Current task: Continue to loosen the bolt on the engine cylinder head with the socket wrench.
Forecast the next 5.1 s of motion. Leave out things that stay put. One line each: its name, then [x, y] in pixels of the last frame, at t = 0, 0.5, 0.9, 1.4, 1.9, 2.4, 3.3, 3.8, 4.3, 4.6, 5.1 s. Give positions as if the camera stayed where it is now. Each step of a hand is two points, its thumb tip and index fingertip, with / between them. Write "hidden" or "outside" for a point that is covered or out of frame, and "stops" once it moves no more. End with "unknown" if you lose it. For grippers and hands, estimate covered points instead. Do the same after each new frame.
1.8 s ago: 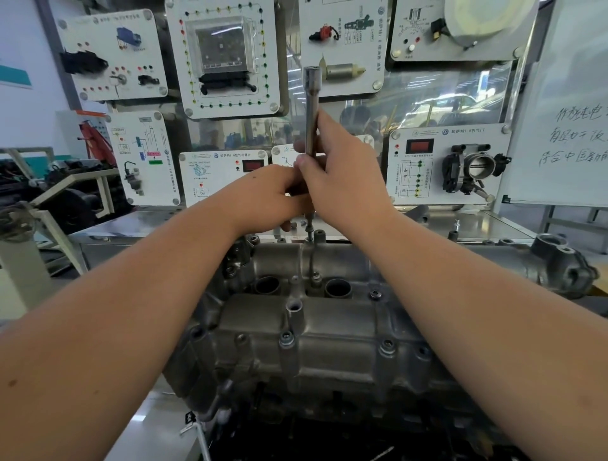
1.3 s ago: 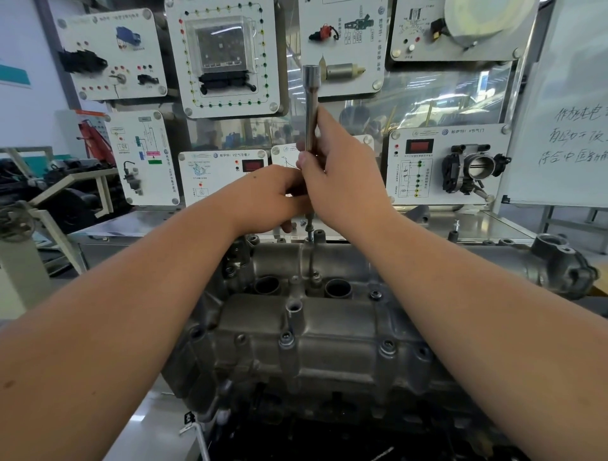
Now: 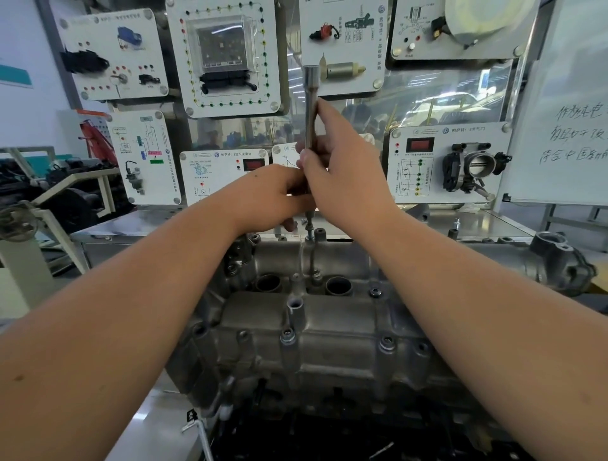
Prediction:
left hand: [318, 194]/[324, 200] [318, 195]/[320, 202] [318, 196]/[324, 201] [315, 196]/[311, 210] [319, 194]/[319, 206] [315, 192]/[321, 205] stops
right hand: [305, 151]/[311, 98] [298, 156]/[304, 109] [301, 155]/[305, 109] [299, 155]/[299, 115] [301, 155]/[299, 120] [305, 154]/[302, 114] [302, 154]/[308, 98] [298, 156]/[305, 107] [304, 152]/[301, 130] [298, 153]/[306, 106] [302, 151]/[303, 118]

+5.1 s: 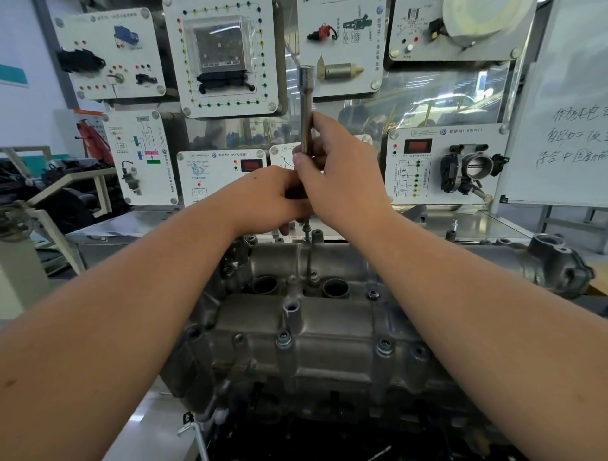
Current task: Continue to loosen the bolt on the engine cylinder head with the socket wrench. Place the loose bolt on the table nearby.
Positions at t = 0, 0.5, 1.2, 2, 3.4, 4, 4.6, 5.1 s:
steel socket wrench extension bar: [306, 144] [304, 145] [306, 144] [274, 129] hidden hidden hidden [288, 126]
left hand: [315, 201]/[321, 205] [318, 200]/[316, 209] [313, 200]/[315, 208] [298, 167]/[293, 188] unknown
right hand: [299, 151]/[300, 118] [295, 154]/[305, 103] [298, 154]/[302, 105] [298, 232]/[298, 227] unknown

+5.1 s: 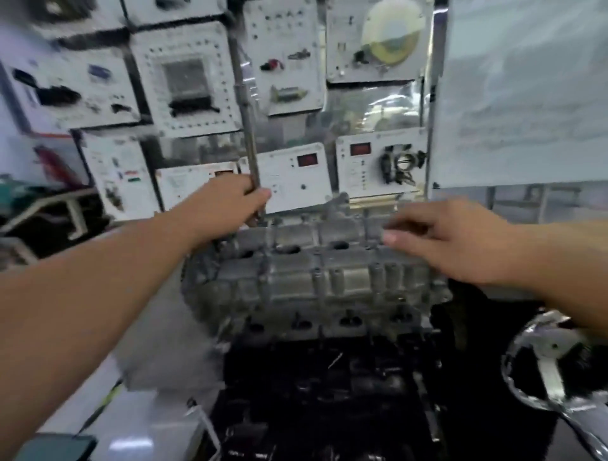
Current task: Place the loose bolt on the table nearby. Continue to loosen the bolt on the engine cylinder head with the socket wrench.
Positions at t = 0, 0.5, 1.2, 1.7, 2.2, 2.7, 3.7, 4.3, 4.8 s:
steel socket wrench extension bar: [251, 152] [233, 178] [236, 201] stops
left hand: [269, 188]/[258, 210] [259, 217]/[244, 245] [254, 245]/[239, 269] [257, 250]/[236, 268] [260, 252]/[249, 260] [260, 250]/[243, 263] [256, 252]/[243, 266] [264, 251]/[247, 259] [260, 253]/[249, 258]
right hand: [383, 230]/[377, 230] [219, 190]/[221, 188] [227, 206]/[212, 197] [227, 222]/[224, 209] [227, 217]/[225, 203] [232, 218]/[227, 205] [236, 219]/[226, 207] [234, 218]/[229, 203] [236, 219]/[226, 202]

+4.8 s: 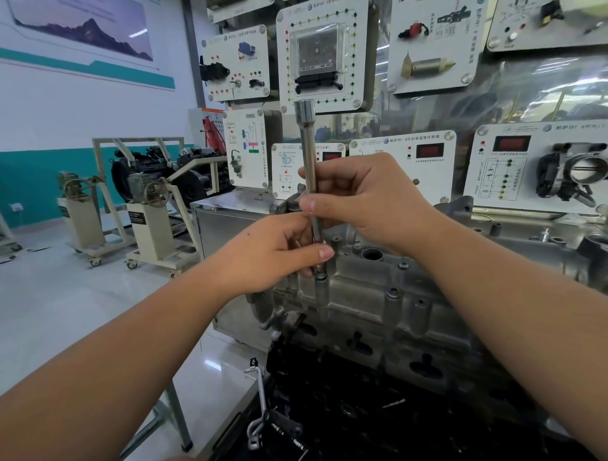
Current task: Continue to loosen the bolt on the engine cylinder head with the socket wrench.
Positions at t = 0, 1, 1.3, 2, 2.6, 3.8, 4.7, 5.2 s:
left hand: [327, 249]/[316, 250] [329, 248]/[319, 255] [323, 248]/[310, 256] [331, 249]/[315, 253] [331, 248]/[313, 252] [331, 247]/[319, 252] [338, 246]/[343, 244] [330, 245]/[331, 248]
right hand: [302, 201]/[293, 177] [301, 206]/[298, 183] [306, 202]/[298, 187] [307, 201]/[298, 179] [309, 201]/[297, 183] [305, 197]/[298, 182] [307, 197]/[299, 176] [308, 200]/[300, 165]

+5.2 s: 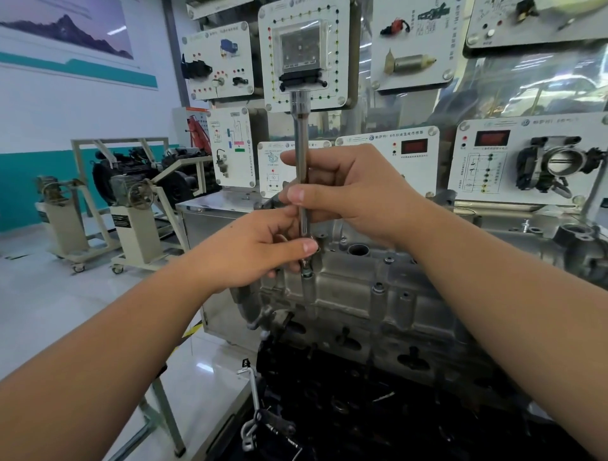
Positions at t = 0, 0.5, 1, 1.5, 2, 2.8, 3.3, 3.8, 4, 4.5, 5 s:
left hand: [314, 243]/[316, 246] [318, 242]/[310, 248] [310, 240]/[320, 244] [308, 240]/[304, 253] [308, 243]/[303, 255] [321, 249]/[315, 247] [318, 247]/[308, 248] [315, 243]/[312, 247] [318, 239]/[321, 246] [316, 241]/[309, 253] [320, 237]/[320, 247]
right hand: [290, 197]/[281, 162] [298, 195]/[281, 165] [296, 193]/[280, 170] [293, 192]/[278, 165] [291, 190]/[277, 159] [286, 188]/[278, 154] [282, 191]/[275, 159] [284, 186]/[274, 143] [296, 188]/[282, 149] [294, 190]/[279, 156] [294, 186]/[279, 141]

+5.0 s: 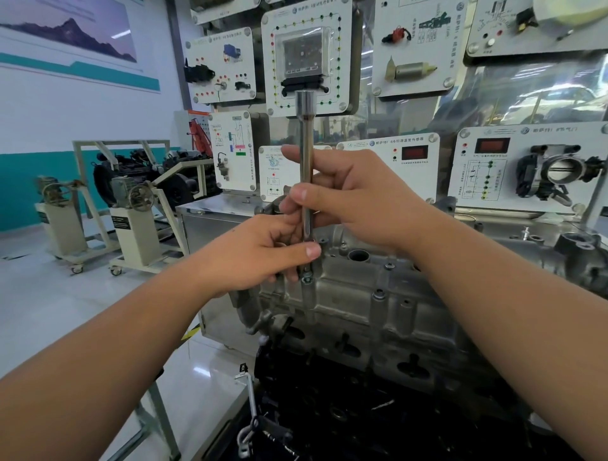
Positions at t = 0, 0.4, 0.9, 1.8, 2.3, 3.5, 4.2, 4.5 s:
left hand: [321, 242]/[320, 252] [318, 245]/[319, 252] [320, 247]/[324, 249] [317, 248]/[310, 258] [313, 246]/[311, 257] [317, 242]/[300, 258] [324, 243]/[306, 258] [313, 243]/[310, 258]
right hand: [295, 191]/[281, 146] [285, 191]/[277, 149] [289, 193]/[278, 153] [296, 200]/[279, 150] [293, 192]/[279, 140] [287, 182]/[278, 144] [287, 180]/[282, 149] [295, 179]/[271, 147]

